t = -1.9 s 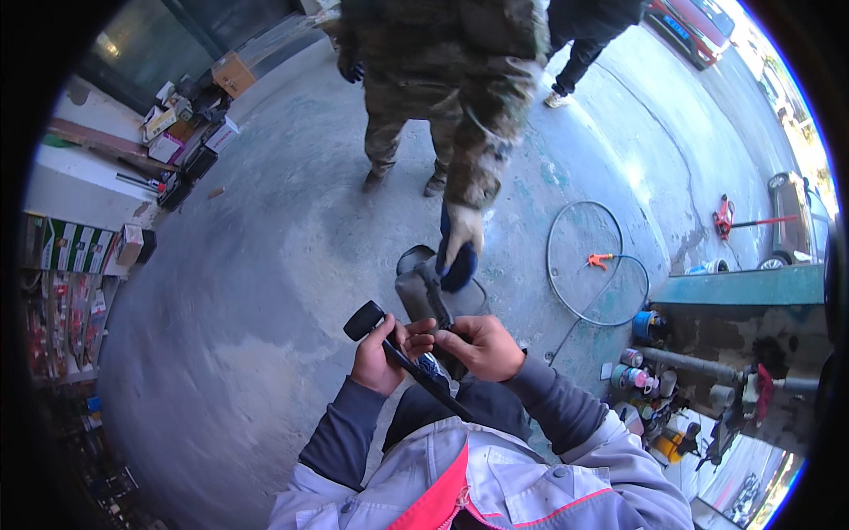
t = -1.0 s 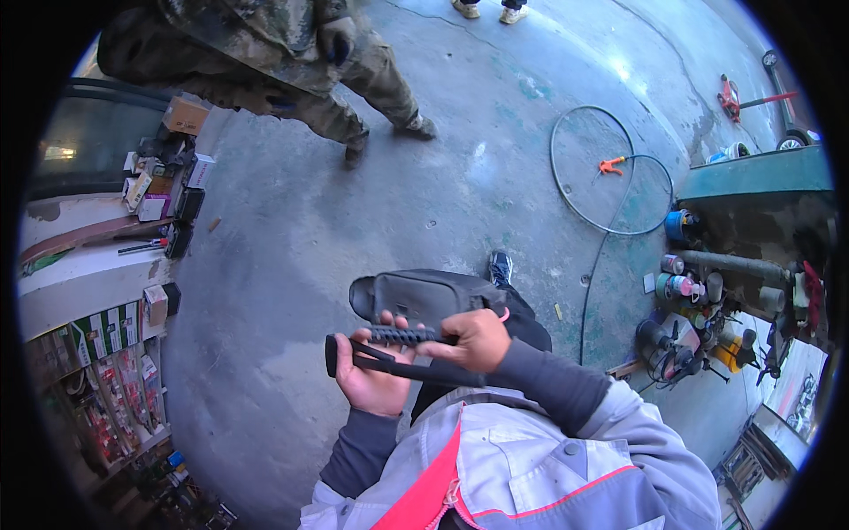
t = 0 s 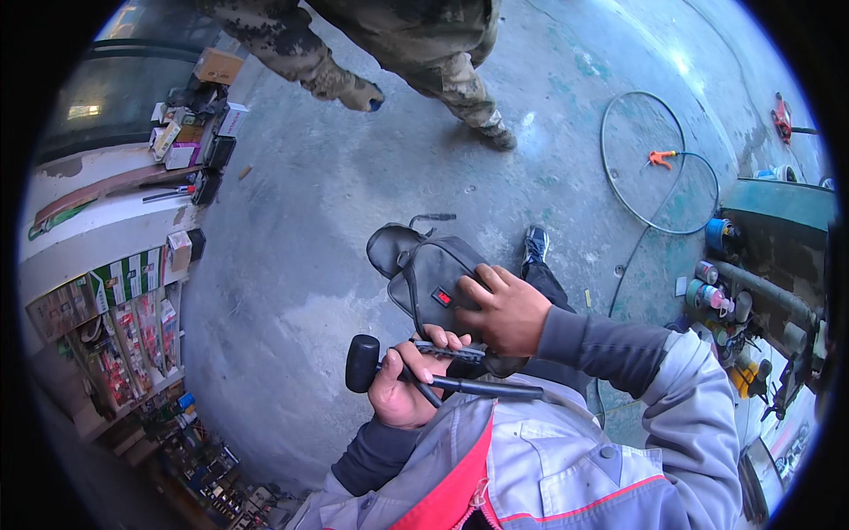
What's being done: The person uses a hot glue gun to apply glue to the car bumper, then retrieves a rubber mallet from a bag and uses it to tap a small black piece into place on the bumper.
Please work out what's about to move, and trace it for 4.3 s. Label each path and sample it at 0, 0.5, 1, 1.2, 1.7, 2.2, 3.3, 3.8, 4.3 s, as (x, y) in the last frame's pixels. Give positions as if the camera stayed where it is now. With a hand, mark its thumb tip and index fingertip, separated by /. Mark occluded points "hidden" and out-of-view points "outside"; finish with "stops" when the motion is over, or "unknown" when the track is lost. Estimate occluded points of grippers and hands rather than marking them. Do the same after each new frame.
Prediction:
black rubber mallet: (415, 368) (411, 377) (394, 377) (374, 385) (345, 381) (356, 332) (405, 326) (344, 402) (369, 414)
small black tap-down rod: (419, 377) (417, 387) (363, 386) (338, 397) (311, 396) (319, 348) (418, 341) hidden hidden
gray bag with jumper clamps: (440, 280) (439, 284) (470, 293) (469, 293) (457, 288) (447, 268) (480, 263) (455, 280) (441, 317)
right hand: (488, 335)/(465, 313) (486, 332)/(466, 311) (525, 262)/(516, 273) (527, 270)/(517, 288) (545, 250)/(535, 256) (567, 330)/(570, 322) (568, 273)/(575, 283) (562, 214)/(518, 226) (547, 217)/(547, 220)

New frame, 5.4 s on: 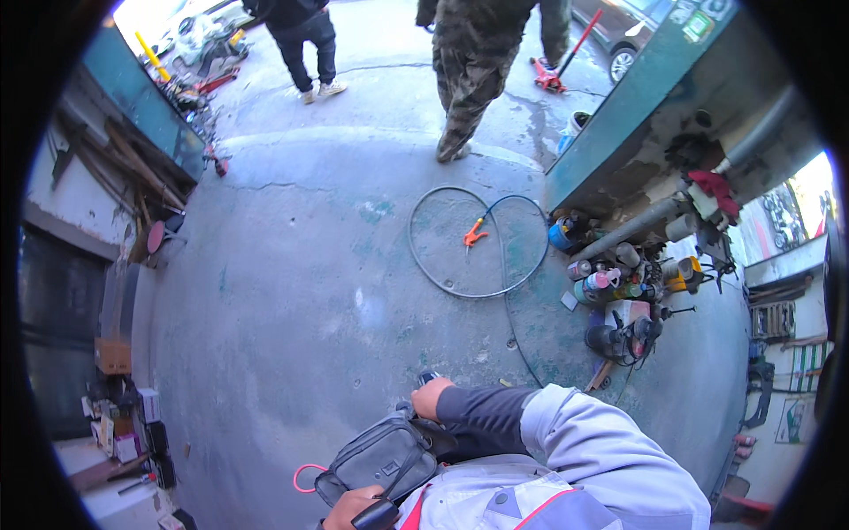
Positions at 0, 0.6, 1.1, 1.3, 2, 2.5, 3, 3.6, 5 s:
black rubber mallet: (377, 517) (402, 468) (514, 406) (555, 371) (504, 384) (500, 353) (506, 198) (502, 47) (590, 30)
small black tap-down rod: hidden hidden hidden hidden (510, 391) (507, 362) hidden hidden (597, 40)
gray bag with jumper clamps: (381, 461) (423, 453) (570, 373) (603, 338) (569, 331) (583, 330) (619, 240) hidden hidden
left hand: (393, 519)/(389, 510) (417, 485)/(403, 479) (526, 421)/(519, 412) (564, 385)/(558, 366) (506, 373)/(508, 389) (499, 343)/(506, 361) (509, 189)/(517, 201) (506, 41)/(506, 47) (598, 34)/(597, 36)
right hand: (424, 414)/(423, 404) (444, 436)/(455, 438) (508, 388)/(483, 386) (546, 358)/(530, 357) (564, 344)/(567, 347) (562, 334)/(572, 336) (523, 210)/(513, 218) (515, 54)/(512, 62) (598, 40)/(598, 43)

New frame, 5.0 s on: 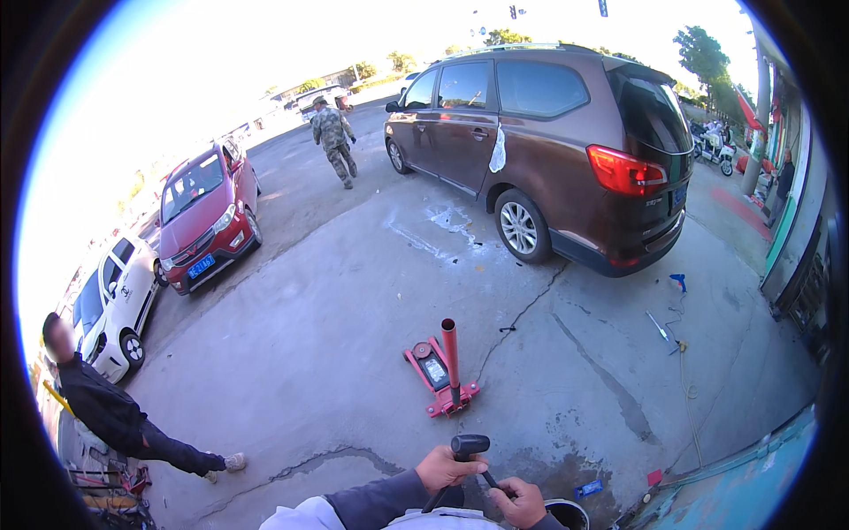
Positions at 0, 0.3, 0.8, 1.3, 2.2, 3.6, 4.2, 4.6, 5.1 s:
black rubber mallet: (458, 464) (555, 393) (662, 334) (713, 272) (734, 228) (699, 209) stops
small black tap-down rod: (490, 481) (579, 421) (679, 363) (722, 293) (736, 222) (685, 214) stops
left hand: (483, 466)/(484, 463) (571, 400)/(569, 403) (671, 341)/(670, 345) (720, 278)/(721, 280) (734, 220)/(733, 223) (684, 215)/(686, 213) stops
right hand: (492, 493)/(496, 490) (574, 423)/(577, 425) (674, 359)/(677, 362) (727, 295)/(723, 302) (737, 234)/(735, 236) (699, 218)/(694, 219) stops

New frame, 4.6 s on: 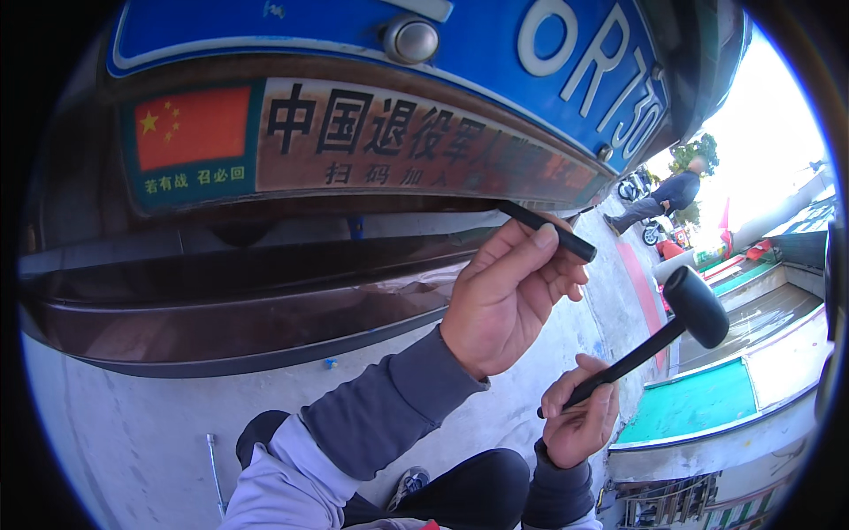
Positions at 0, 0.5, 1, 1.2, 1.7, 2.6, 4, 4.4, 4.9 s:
black rubber mallet: (659, 339) (646, 344) (640, 330) (613, 310) (653, 350) (652, 364) (623, 351) (627, 348) (627, 339)
small black tap-down rod: (547, 229) (544, 228) (547, 227) (548, 226) (558, 242) (542, 229) stops
left hand: (531, 229)/(565, 229) (528, 228)/(561, 227) (531, 227)/(562, 227) (534, 227)/(564, 227) (549, 244)/(573, 244) (525, 231)/(557, 230) (523, 234)/(552, 222) stops
right hand: (612, 387)/(585, 356) (585, 391)/(569, 355) (587, 385)/(576, 347) (582, 381)/(566, 347) (600, 395)/(580, 355) (584, 397)/(580, 354) (569, 391)/(552, 353) (580, 395)/(564, 354) (585, 388)/(572, 349)

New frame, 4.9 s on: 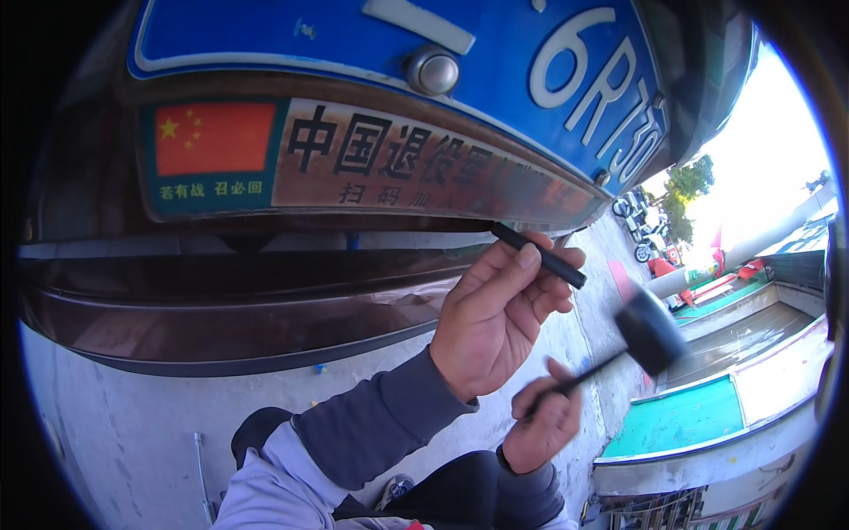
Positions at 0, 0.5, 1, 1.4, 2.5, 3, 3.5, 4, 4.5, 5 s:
black rubber mallet: (614, 358) (594, 340) (589, 346) (626, 386) (573, 368) (597, 358) (619, 394) (607, 374) (610, 360) (608, 368)
small black tap-down rod: (539, 254) (540, 255) (539, 258) (551, 290) (530, 268) (535, 254) stops
left hand: (515, 252)/(542, 241) (518, 251)/(544, 240) (520, 253)/(545, 245) (538, 286)/(560, 279) (507, 260)/(538, 253) (514, 249)/(540, 240) (511, 252)/(542, 243) stops
right hand: (571, 404)/(560, 366) (565, 399)/(552, 363) (554, 396)/(544, 363) (572, 415)/(556, 380) (533, 410)/(520, 377) (554, 409)/(552, 369) (565, 423)/(571, 378) (555, 408)/(556, 368) stops

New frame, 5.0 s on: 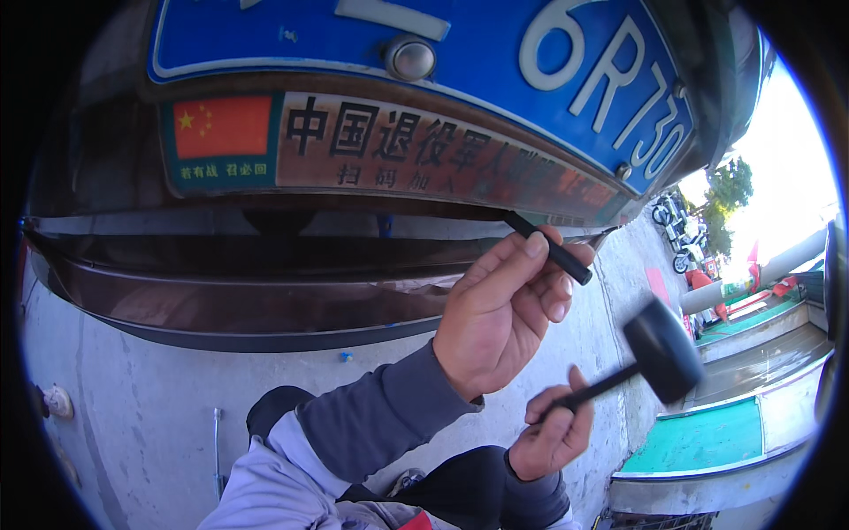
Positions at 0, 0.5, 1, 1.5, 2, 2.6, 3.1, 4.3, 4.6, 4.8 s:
black rubber mallet: (625, 374) (632, 386) (643, 408) (648, 379) (653, 402) (646, 374) (633, 375) (641, 375) (665, 433) (674, 440)
small black tap-down rod: (549, 248) (548, 247) (547, 251) (567, 279) (552, 251) (553, 251) (553, 250) (562, 251) stops
left hand: (520, 238)/(552, 233) (522, 238)/(553, 235) (521, 238)/(553, 238) (550, 271)/(577, 266) (531, 243)/(562, 240) (535, 244)/(563, 241) (534, 244)/(561, 242) (553, 249)/(577, 244) (547, 246)/(570, 244) (545, 246)/(568, 244)
right hand: (568, 411)/(574, 368) (566, 405)/(568, 364) (570, 414)/(572, 372) (586, 415)/(583, 375) (578, 416)/(576, 376) (578, 407)/(576, 371) (577, 411)/(581, 371) (577, 407)/(575, 372) (588, 429)/(595, 387) (590, 424)/(592, 383)

